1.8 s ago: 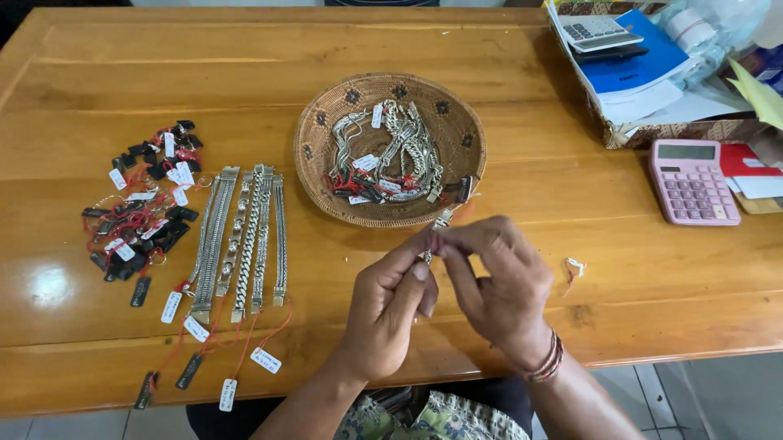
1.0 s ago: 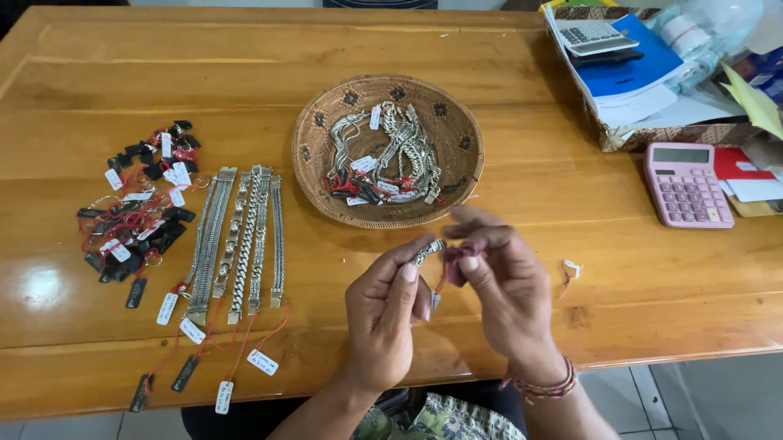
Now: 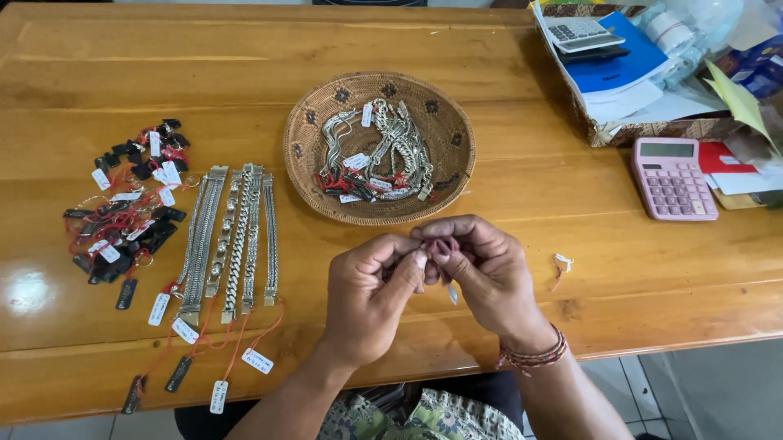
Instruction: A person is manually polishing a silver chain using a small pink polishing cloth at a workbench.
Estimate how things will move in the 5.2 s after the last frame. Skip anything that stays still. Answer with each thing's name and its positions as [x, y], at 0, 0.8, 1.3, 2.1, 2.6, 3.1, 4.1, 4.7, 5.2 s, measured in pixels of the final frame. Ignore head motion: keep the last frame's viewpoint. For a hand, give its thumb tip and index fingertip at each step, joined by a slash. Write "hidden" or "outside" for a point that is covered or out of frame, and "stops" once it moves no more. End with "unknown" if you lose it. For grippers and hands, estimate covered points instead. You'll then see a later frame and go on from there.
silver chain bracelet with tags: [423, 248] [423, 257] [419, 252] hidden hidden hidden [438, 250] [416, 265] [442, 276]
small pink polishing cloth: [442, 248] [456, 253] [437, 241] [441, 268] [437, 265] [442, 247] [446, 271] [477, 275] [475, 239]
left hand: [425, 256]/[429, 266] [423, 262]/[427, 248] [430, 246]/[431, 247] [433, 262]/[439, 279] [428, 259]/[433, 282] [428, 254]/[440, 284] [426, 261]/[434, 282] [426, 268]/[426, 283] [434, 282]/[447, 305]
right hand: [437, 250]/[429, 231] [457, 242]/[449, 233] [432, 248]/[430, 221] [445, 263]/[443, 225] [437, 259]/[425, 254] [449, 233]/[437, 252] [432, 269]/[429, 250] [464, 260]/[463, 270] [465, 231]/[477, 215]

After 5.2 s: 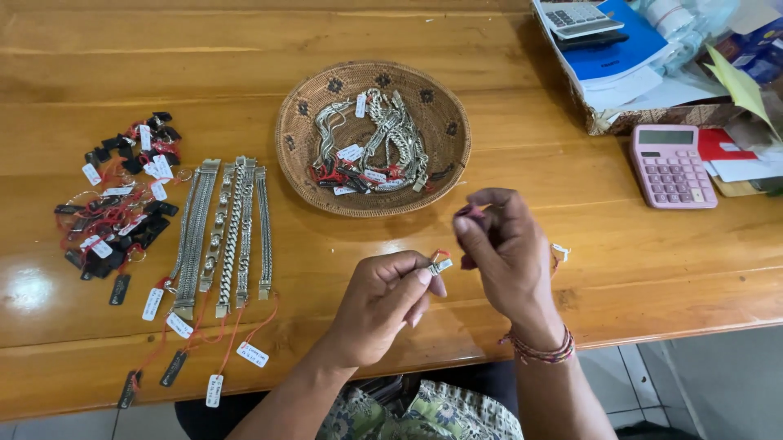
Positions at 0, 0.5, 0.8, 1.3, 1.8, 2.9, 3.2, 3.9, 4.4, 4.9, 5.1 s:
silver chain bracelet with tags: [437, 268] [436, 277] [438, 274] [432, 253] hidden hidden [444, 278] [433, 266] stops
small pink polishing cloth: [471, 230] [455, 288] [452, 291] [453, 281] [450, 268] [459, 272] [462, 279] [460, 286] [458, 277] [457, 279] [456, 286]
left hand: [429, 273]/[442, 296] [444, 280]/[454, 303] [441, 277]/[449, 305] [429, 259]/[424, 286] [439, 280]/[442, 292] [449, 290]/[442, 277] [443, 283]/[439, 278] [436, 279]/[447, 303] [430, 271]/[440, 304] [435, 281]/[447, 304] [433, 279]/[435, 317]
right hand: [460, 222]/[472, 205] [450, 252]/[452, 277] [457, 264]/[452, 284] [460, 263]/[446, 255] [447, 259]/[444, 263] [462, 247]/[457, 282] [458, 248]/[456, 286] [449, 273]/[444, 263] [455, 254]/[439, 258] [467, 258]/[452, 278] [460, 274]/[440, 264]

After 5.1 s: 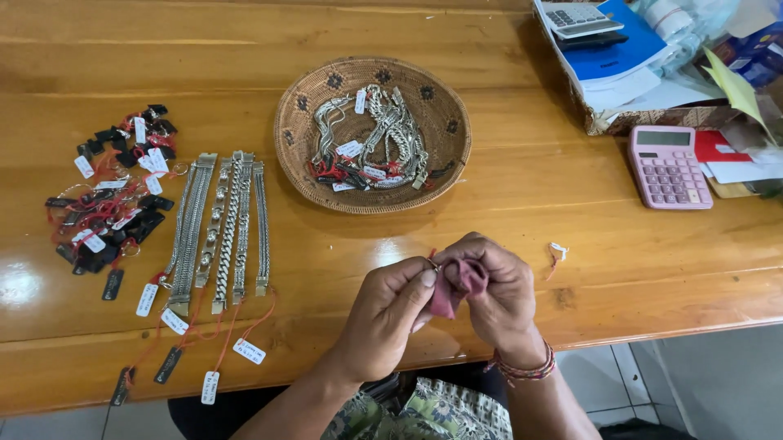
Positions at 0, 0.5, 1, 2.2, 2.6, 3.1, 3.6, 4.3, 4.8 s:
silver chain bracelet with tags: [434, 266] [428, 254] [421, 271] [447, 280] [434, 275] [440, 273] [446, 272] [428, 264] [427, 265]
small pink polishing cloth: [456, 284] [471, 246] [452, 264] [455, 250] [462, 270] [460, 296] [471, 258] [460, 281] [428, 327]
left hand: [434, 276]/[435, 315] [424, 261]/[432, 277] [435, 269]/[442, 291] [445, 286]/[446, 298] [433, 275]/[432, 300] [434, 266]/[428, 306] [443, 282]/[438, 295] [420, 265]/[424, 292] [420, 270]/[427, 292]
right hand: [461, 272]/[440, 262] [483, 221]/[463, 223] [457, 243]/[449, 275] [454, 229]/[468, 269] [455, 257]/[456, 276] [454, 272]/[453, 290] [462, 259]/[435, 246] [453, 261]/[463, 251] [421, 320]/[430, 274]

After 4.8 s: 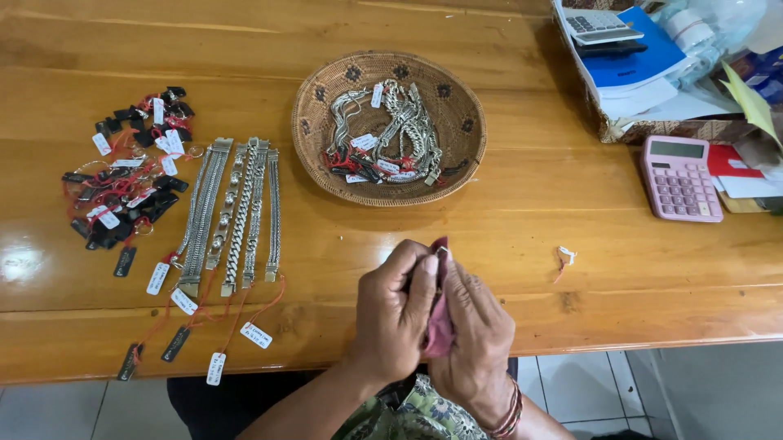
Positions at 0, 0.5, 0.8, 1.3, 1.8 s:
silver chain bracelet with tags: [440, 257] [415, 249] [424, 244] [407, 239] [425, 252]
small pink polishing cloth: [438, 318] [430, 319] [434, 279] [411, 303] [445, 269]
left hand: [434, 261]/[438, 283] [408, 248]/[420, 271] [418, 254]/[433, 277] [395, 240]/[404, 271] [417, 254]/[425, 284]
right hand: [431, 311]/[442, 266] [434, 301]/[430, 257] [432, 269]/[435, 247] [408, 299]/[404, 263] [426, 266]/[432, 276]

